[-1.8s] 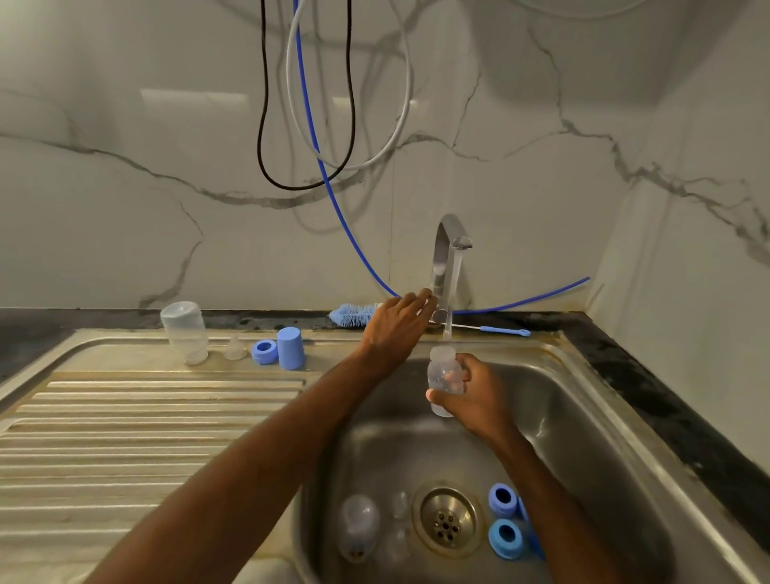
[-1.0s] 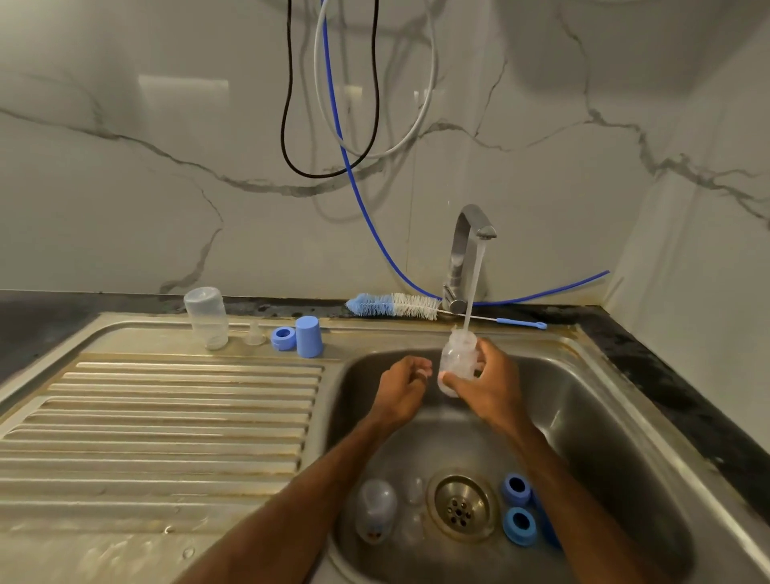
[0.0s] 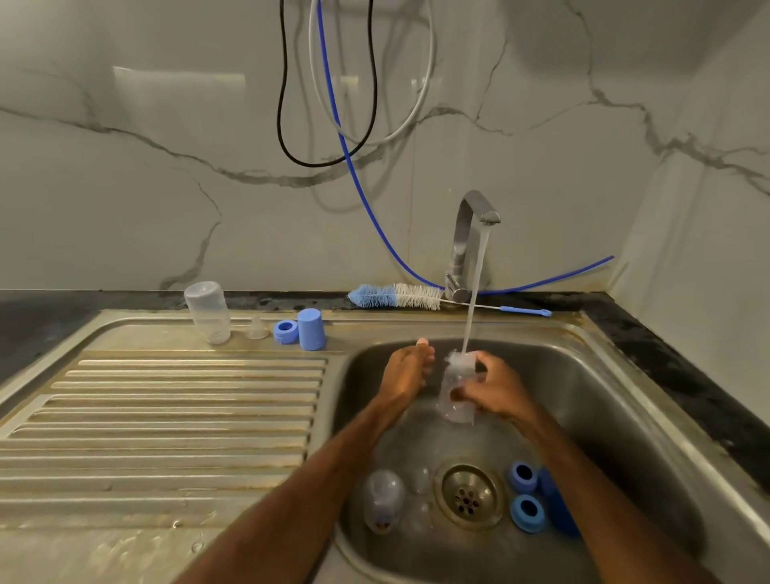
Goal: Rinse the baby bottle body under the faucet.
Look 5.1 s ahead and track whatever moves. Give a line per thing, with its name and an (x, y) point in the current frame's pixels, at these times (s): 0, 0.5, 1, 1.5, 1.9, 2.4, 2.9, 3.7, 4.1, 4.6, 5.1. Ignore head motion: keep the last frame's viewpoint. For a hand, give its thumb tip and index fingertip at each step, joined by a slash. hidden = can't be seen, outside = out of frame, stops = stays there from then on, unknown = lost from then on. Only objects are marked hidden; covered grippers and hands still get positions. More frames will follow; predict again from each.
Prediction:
clear baby bottle body: (458, 387) (459, 374) (457, 368) (468, 355) (453, 361) (457, 374) (462, 366) (457, 364) (450, 358) (472, 367) (457, 351)
left hand: (426, 344)/(436, 355) (431, 348)/(444, 362) (430, 344)/(444, 359) (422, 334)/(445, 355) (423, 344)/(435, 355) (430, 347)/(440, 357) (424, 333)/(446, 351) (442, 348)/(447, 353) (475, 358)/(459, 336) (478, 323)/(472, 336) (481, 322)/(461, 320)
right hand: (449, 396)/(457, 364) (449, 379)/(464, 339) (447, 378)/(467, 347) (478, 344)/(452, 370) (445, 379)/(461, 339) (447, 382)/(463, 340) (468, 356)/(450, 382) (448, 362)/(466, 346) (466, 361)/(436, 390) (480, 346)/(458, 356) (458, 352)/(454, 349)

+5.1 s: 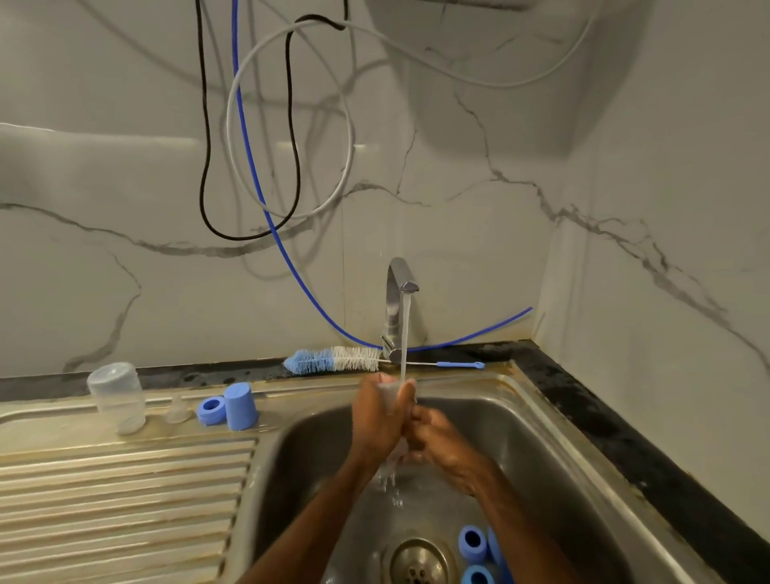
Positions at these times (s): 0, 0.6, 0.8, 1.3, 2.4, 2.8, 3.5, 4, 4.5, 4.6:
clear baby bottle body: (393, 415) (399, 414) (412, 410) (396, 405) (397, 403) (410, 413) (396, 437) (410, 426) (398, 422) (400, 389)
left hand: (414, 384)/(395, 383) (404, 379)/(401, 392) (419, 380)/(420, 391) (402, 390)/(403, 392) (416, 417)/(390, 380) (415, 416)/(396, 384) (381, 457)/(381, 441) (389, 393)/(379, 337) (353, 421)/(361, 380) (321, 430)/(339, 402)
right hand: (394, 417)/(392, 413) (398, 404)/(396, 427) (423, 404)/(398, 428) (414, 393)/(395, 426) (412, 379)/(403, 391) (420, 392)/(405, 407) (379, 436)/(395, 403) (421, 407)/(413, 414) (381, 418)/(404, 394) (385, 392)/(411, 365)

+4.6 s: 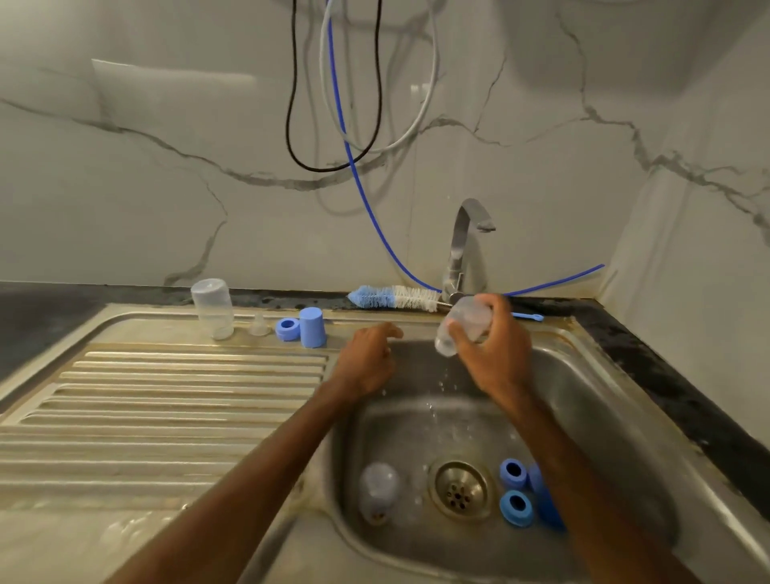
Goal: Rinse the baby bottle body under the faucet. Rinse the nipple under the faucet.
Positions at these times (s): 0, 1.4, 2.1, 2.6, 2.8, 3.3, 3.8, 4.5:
clear baby bottle body: (463, 325) (182, 343) stops
clear silicone nipple: (419, 476) (419, 476) (419, 476) (419, 476) (419, 476) (422, 440) (454, 351) (456, 347)
left hand: (383, 356)/(400, 334) (170, 366)/(169, 361) (142, 382)/(130, 375) (331, 389)/(319, 389) (383, 394)/(374, 383) (405, 362)/(400, 352) (445, 304)/(471, 274) (432, 372)/(443, 356)
right hand: (449, 326)/(476, 304) (150, 349)/(193, 323) (220, 376)/(239, 338) (399, 427)/(389, 426) (412, 472)/(409, 454) (415, 449)/(419, 434) (450, 356)/(456, 341) (447, 363)/(454, 346)

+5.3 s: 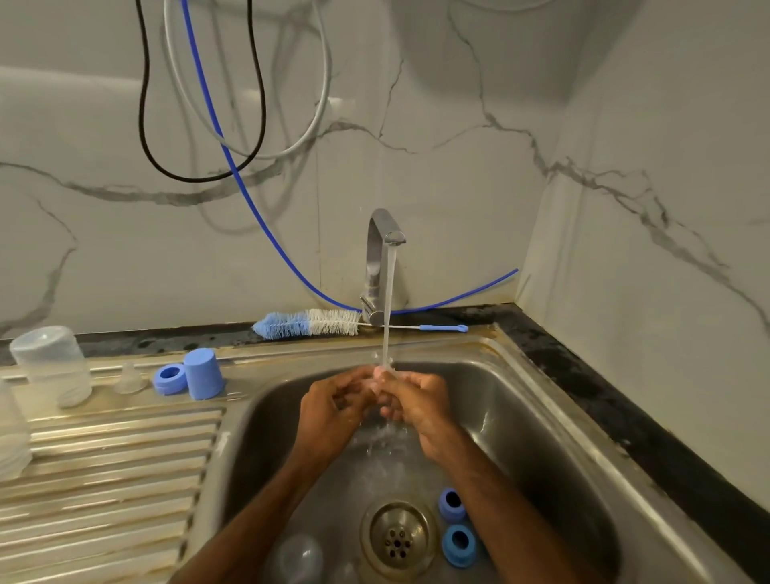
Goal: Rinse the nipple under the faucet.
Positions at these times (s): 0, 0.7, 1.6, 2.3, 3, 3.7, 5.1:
clear silicone nipple: (380, 376) (376, 381) (366, 395) (385, 386) (379, 385) (341, 420) hidden
left hand: (374, 390)/(379, 373) (378, 387)/(379, 399) (352, 374)/(350, 402) (351, 382)/(355, 367) (365, 360)/(378, 299) (236, 425)/(241, 413) (62, 370)/(78, 363)
right hand: (377, 372)/(380, 376) (378, 364)/(378, 398) (362, 383)/(353, 377) (371, 397)/(376, 391) (371, 392)/(379, 376) (335, 422)/(333, 425) (100, 428)/(100, 439)

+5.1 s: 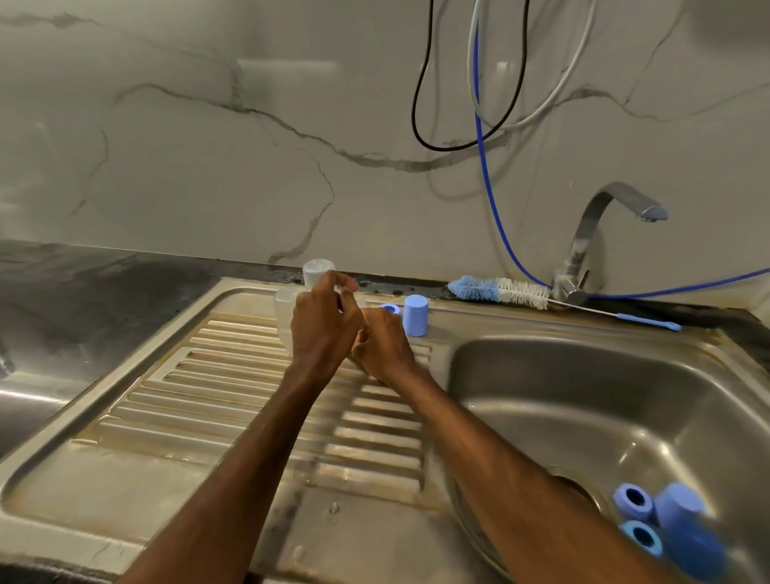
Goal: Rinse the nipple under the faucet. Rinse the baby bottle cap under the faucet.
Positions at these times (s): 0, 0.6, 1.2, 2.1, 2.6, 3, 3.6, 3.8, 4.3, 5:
periwinkle blue bottle cap ring: (633, 500) (633, 500) (633, 500) (574, 374) (573, 371) (583, 363) (586, 365) (583, 365) (578, 368) (579, 360)
left hand: (343, 290)/(353, 288) (469, 355)/(473, 356) (560, 391)/(567, 395) (541, 300)/(583, 271) (551, 367)/(553, 360) (587, 374)/(585, 359) (588, 372)/(585, 360) (583, 376)/(582, 358) (583, 382)/(559, 349) (589, 369)/(580, 349)
right hand: (354, 339)/(358, 346) (540, 426)/(529, 422) (605, 484)/(602, 473) (572, 364)/(566, 356) (572, 364)/(570, 367) (581, 367)/(580, 368) (597, 374)/(577, 369) (594, 379)/(573, 374) (585, 362)/(577, 371) (588, 352)/(578, 365)

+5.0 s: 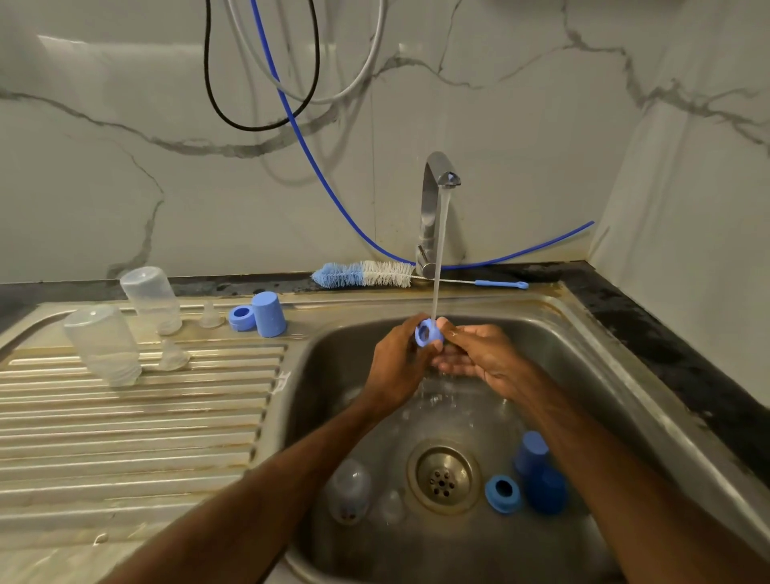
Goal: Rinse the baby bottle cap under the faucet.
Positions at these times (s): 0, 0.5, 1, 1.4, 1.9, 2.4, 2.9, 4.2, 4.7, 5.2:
periwinkle blue bottle cap ring: (428, 334) (428, 337) (430, 342) (439, 347) (429, 343) (432, 334) (440, 346) (287, 356) (212, 353) (211, 350)
left hand: (440, 340)/(433, 322) (437, 359)/(425, 334) (442, 361)/(432, 342) (429, 370)/(421, 354) (418, 356)/(419, 356) (411, 349)/(414, 347) (420, 304)/(419, 249) (240, 338)/(238, 332) (195, 350)/(183, 341) (195, 329)/(192, 316)
right hand: (437, 324)/(434, 338) (424, 340)/(434, 343) (430, 348)/(439, 347) (419, 359)/(435, 328) (421, 353)/(428, 327) (426, 347)/(431, 322) (430, 362)/(432, 339) (283, 378)/(295, 342) (222, 352)/(223, 345) (215, 355)/(227, 336)

